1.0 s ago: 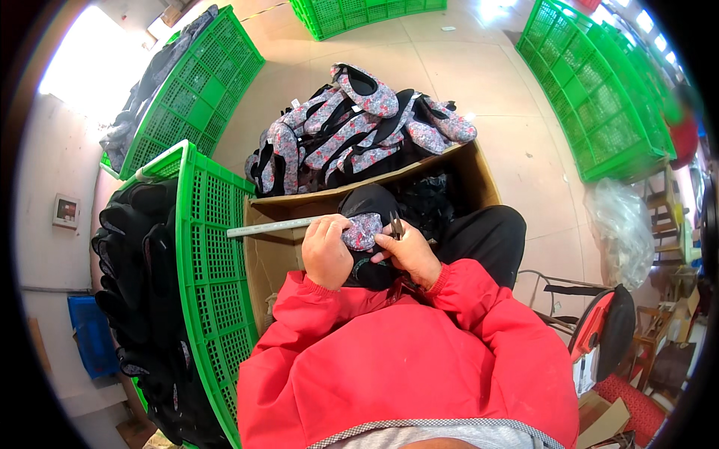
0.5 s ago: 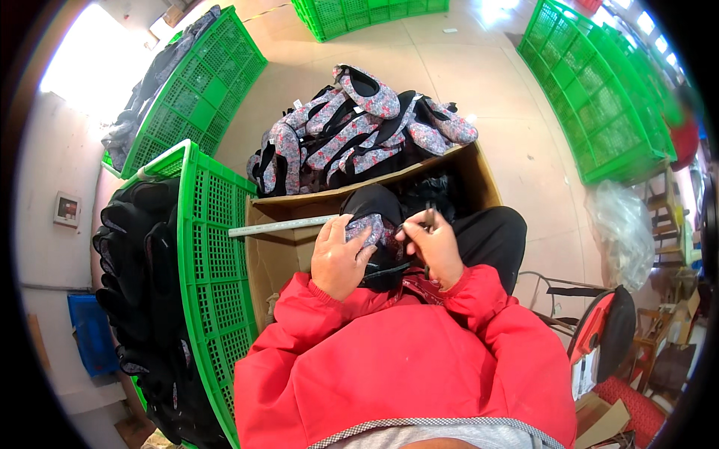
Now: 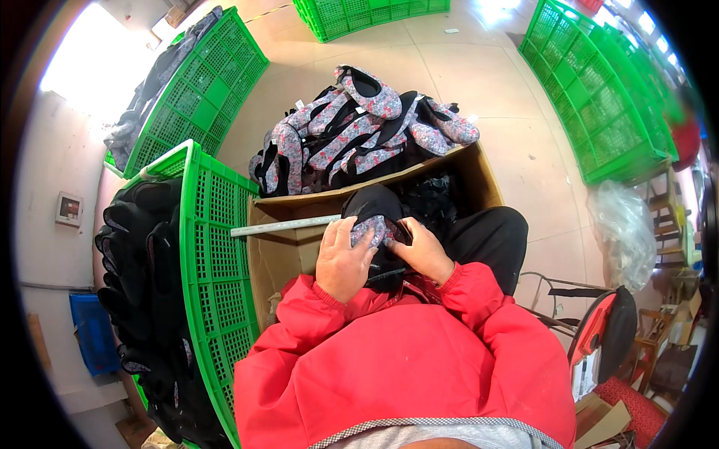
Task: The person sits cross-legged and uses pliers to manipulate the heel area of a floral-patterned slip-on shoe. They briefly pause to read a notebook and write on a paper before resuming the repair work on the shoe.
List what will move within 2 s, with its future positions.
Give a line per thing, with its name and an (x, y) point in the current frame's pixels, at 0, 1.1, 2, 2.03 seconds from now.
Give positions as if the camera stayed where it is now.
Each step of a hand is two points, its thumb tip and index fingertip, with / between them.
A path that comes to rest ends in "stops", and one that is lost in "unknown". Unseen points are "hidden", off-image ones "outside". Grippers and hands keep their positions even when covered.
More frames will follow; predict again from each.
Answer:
floral slip-on shoe with black lining: (373, 238) (359, 214) (354, 222) (353, 222)
left hand: (372, 251)/(372, 231) (338, 201)/(337, 201) (330, 218)/(330, 208) (325, 216)/(323, 204)
right hand: (393, 243)/(399, 224) (384, 240)/(382, 229) (385, 248)/(386, 240) (387, 247)/(387, 240)

